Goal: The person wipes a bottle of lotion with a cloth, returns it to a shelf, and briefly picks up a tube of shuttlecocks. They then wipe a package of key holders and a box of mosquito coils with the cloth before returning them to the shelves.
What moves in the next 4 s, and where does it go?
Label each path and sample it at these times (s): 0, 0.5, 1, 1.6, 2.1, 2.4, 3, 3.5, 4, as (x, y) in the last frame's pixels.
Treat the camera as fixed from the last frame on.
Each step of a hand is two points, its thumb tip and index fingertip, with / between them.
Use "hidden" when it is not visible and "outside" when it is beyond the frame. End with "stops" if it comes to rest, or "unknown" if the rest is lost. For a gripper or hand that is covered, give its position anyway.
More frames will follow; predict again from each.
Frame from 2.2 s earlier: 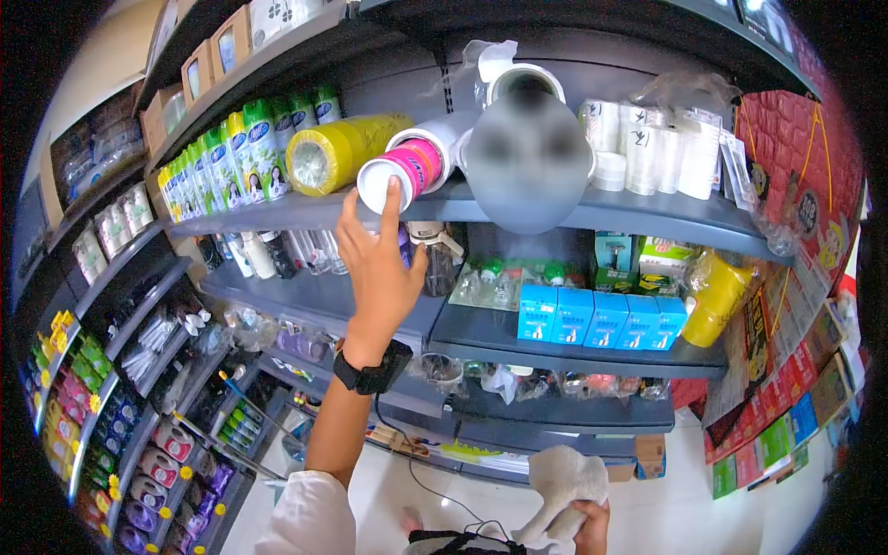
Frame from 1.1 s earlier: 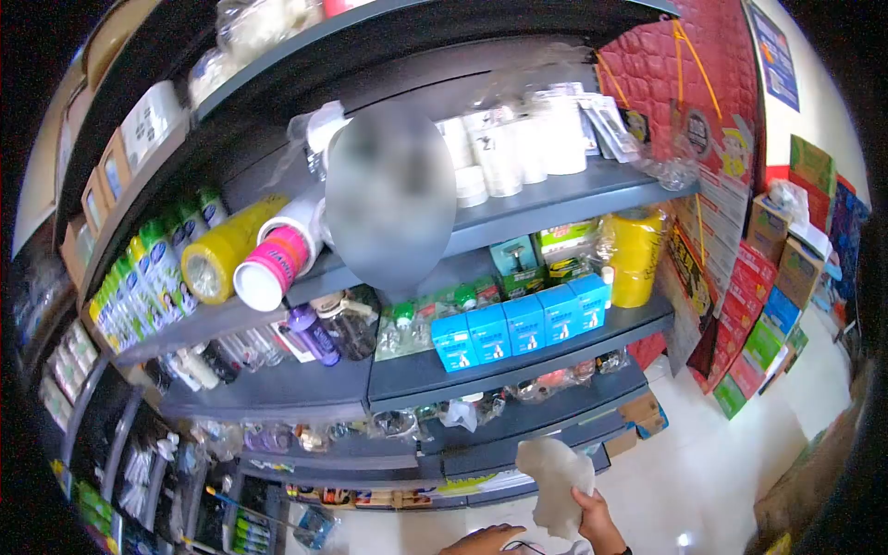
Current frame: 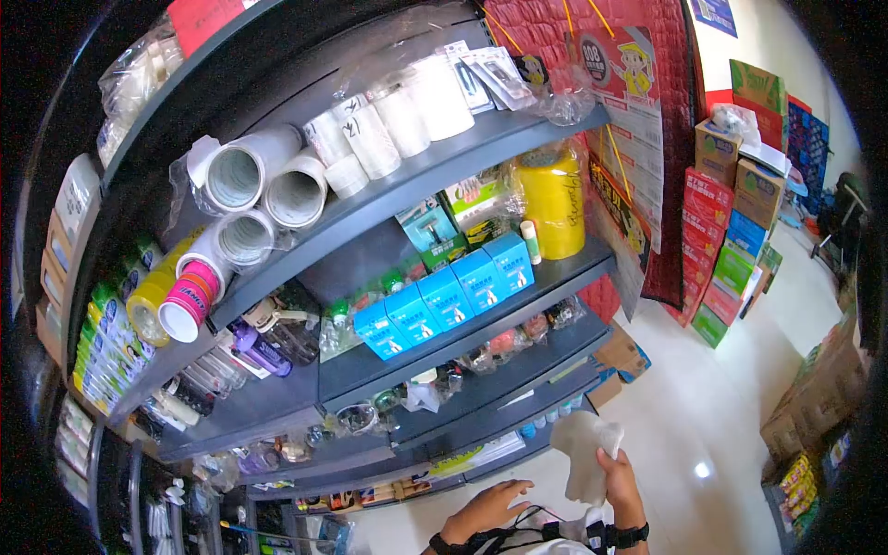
off-white cleaning cloth: (586, 452) (537, 474) (497, 452) (456, 443) (432, 428) (439, 435) (455, 439) (359, 414) (435, 403)
key holder blister package: (499, 78) (499, 78) (499, 78) (499, 78) (500, 76) (496, 75) outside (442, 348) (397, 336)
left hand: (528, 505)/(531, 485) (535, 497)/(520, 452) (489, 464)/(491, 446) (428, 444)/(450, 440) (401, 445)/(415, 438) (407, 458)/(420, 449) (416, 448)/(435, 442) (350, 458)/(360, 431) (483, 462)/(433, 407)
right hand: (599, 450)/(592, 443) (548, 485)/(542, 487) (518, 457)/(513, 447) (475, 73)/(486, 73) (500, 75)/(508, 65) (493, 75)/(505, 63) outside (466, 332)/(412, 342) (431, 388)/(417, 373)

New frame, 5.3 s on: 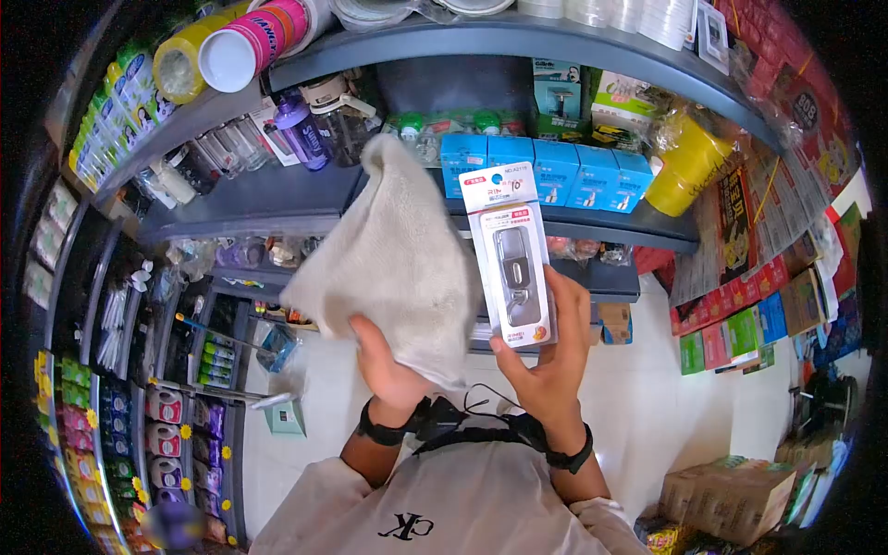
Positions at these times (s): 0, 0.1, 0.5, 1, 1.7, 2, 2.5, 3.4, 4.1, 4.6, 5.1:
off-white cleaning cloth: (388, 271) (407, 262) (503, 311) (454, 239) (524, 340) (502, 346) (493, 343) (569, 301) (578, 352) (593, 404) (601, 418)
key holder blister package: (509, 257) (501, 256) (525, 223) (506, 333) (521, 232) (490, 240) (464, 232) (521, 237) (587, 275) (611, 339) (614, 366)
left hand: (335, 325)/(400, 256) (411, 351)/(412, 263) (525, 379)/(526, 301) (483, 299)/(481, 207) (509, 408)/(551, 359) (496, 411)/(514, 380) (500, 375)/(482, 311) (543, 292)/(512, 234) (569, 251)/(578, 280) (592, 331)/(563, 344) (573, 387)/(576, 383)
right hand: (500, 337)/(546, 272) (491, 341)/(541, 273) (534, 320)/(553, 268) (482, 359)/(510, 293) (539, 307)/(544, 265) (502, 335)/(519, 273) (489, 336)/(497, 280) (557, 360)/(614, 299) (570, 358)/(612, 294) (589, 376)/(631, 309) (613, 395)/(640, 357)

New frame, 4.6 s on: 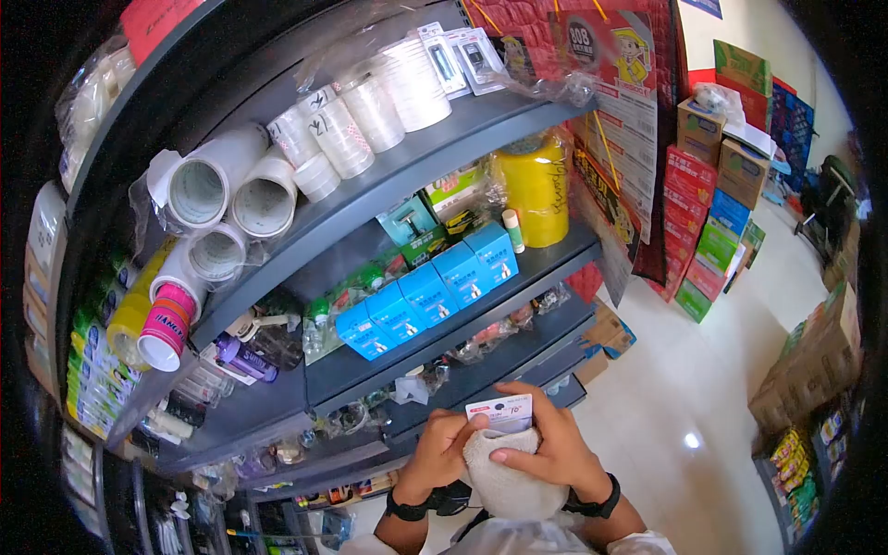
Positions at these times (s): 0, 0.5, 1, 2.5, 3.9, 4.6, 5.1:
off-white cleaning cloth: (511, 475) (530, 479) (565, 481) (661, 404) (653, 403) (657, 407) (672, 399)
key holder blister package: (501, 418) (522, 431) (510, 395) (467, 74) (474, 58) stops
left hand: (486, 419)/(476, 438) (509, 461)/(512, 457) (466, 379)/(495, 371) (503, 48)/(467, 48) (511, 74)/(477, 77) (732, 242)/(707, 199) (655, 412)/(652, 404)
right hand: (490, 457)/(505, 384) (529, 458)/(541, 412) (561, 456)/(557, 431) (664, 405)/(664, 386) (656, 401)/(655, 386) (658, 407)/(655, 392) (688, 388)/(684, 375)

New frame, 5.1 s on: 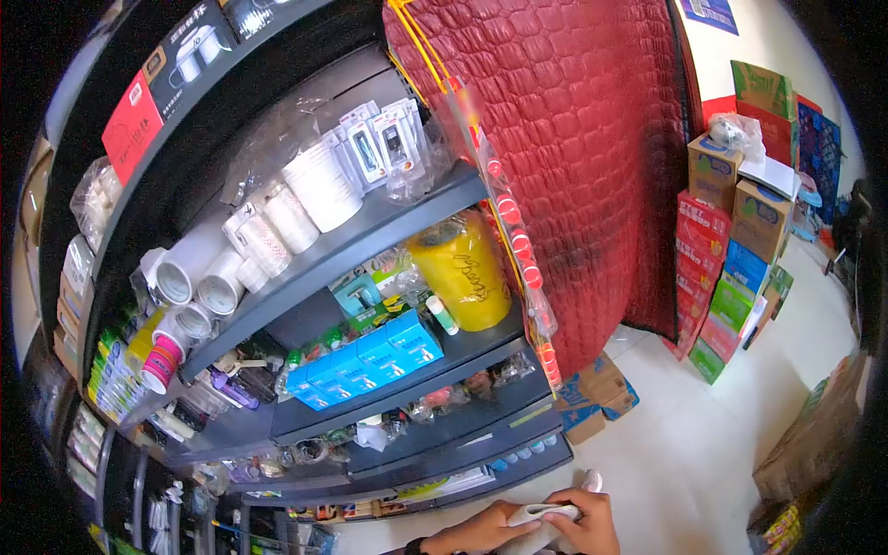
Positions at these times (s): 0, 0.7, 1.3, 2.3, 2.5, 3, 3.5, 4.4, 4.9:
off-white cleaning cloth: (544, 520) (631, 416) (670, 346) (696, 335) (699, 332) (696, 343) (700, 372) (571, 549) outside
left hand: (530, 524)/(536, 514) (614, 407)/(617, 396) (647, 351)/(639, 340) (695, 364)/(669, 355) (697, 347)/(673, 338) (681, 362)/(658, 361) (667, 401)/(670, 402) outside/(549, 554) outside
right hand: (550, 519)/(552, 505) (636, 404)/(630, 388) (682, 347)/(675, 342) (703, 312)/(693, 322) (706, 313)/(697, 323) (708, 323)/(696, 330) (711, 340)/(698, 353) (580, 527)/(578, 522) (516, 478)/(517, 469)

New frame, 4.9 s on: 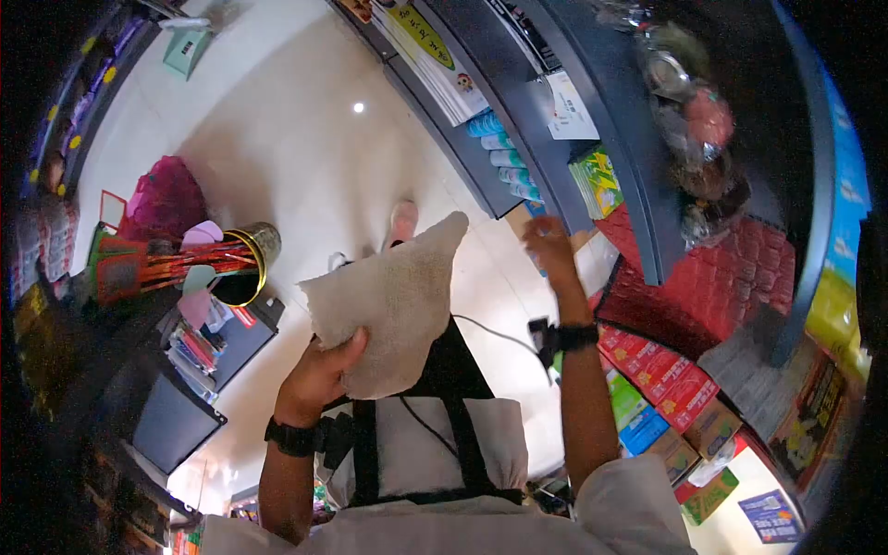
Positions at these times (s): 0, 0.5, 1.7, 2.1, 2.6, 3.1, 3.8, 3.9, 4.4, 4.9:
off-white cleaning cloth: (386, 308) (361, 262) (244, 135) (139, 477) hidden hidden hidden hidden hidden hidden
white mosquito coil box: (569, 107) (569, 107) (414, 223) (318, 266) (500, 304) outside (185, 288) (212, 343) (151, 3) (749, 212)
left hand: (361, 330)/(373, 307) (356, 271)/(361, 278) (213, 148)/(251, 143) (54, 272)/(166, 148) unknown
right hand: (526, 229)/(536, 220) (571, 136)/(605, 124) (541, 218)/(537, 182) (815, 284)/(677, 146) (737, 402)/(667, 293) unknown

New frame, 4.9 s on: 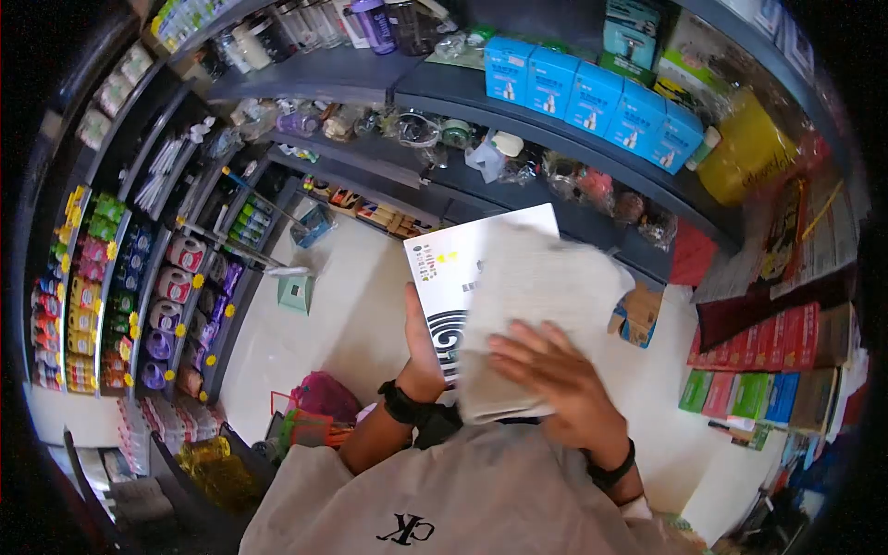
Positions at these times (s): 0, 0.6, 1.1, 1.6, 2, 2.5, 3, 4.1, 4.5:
off-white cleaning cloth: (541, 312) (650, 330) (651, 330) (650, 332) (647, 327) (622, 285) (609, 276) (571, 277) (550, 292)
white mosquito coil box: (472, 289) (540, 307) (539, 309) (541, 309) (536, 309) (534, 308) (536, 312) (520, 297) (488, 266)
left hand: (406, 285)/(463, 265) (422, 295)/(496, 277) (419, 297)/(496, 279) (424, 297)/(495, 280) (420, 297)/(494, 280) (429, 291)/(496, 276) (428, 293)/(508, 279) (430, 279)/(503, 261) (441, 294)/(503, 275)
right hand: (539, 390)/(502, 349) (643, 354)/(641, 321) (628, 356)/(637, 323) (630, 358)/(636, 324) (624, 349)/(628, 321) (600, 314)/(606, 288) (583, 301)/(630, 248) (571, 338)/(571, 266) (530, 382)/(503, 318)

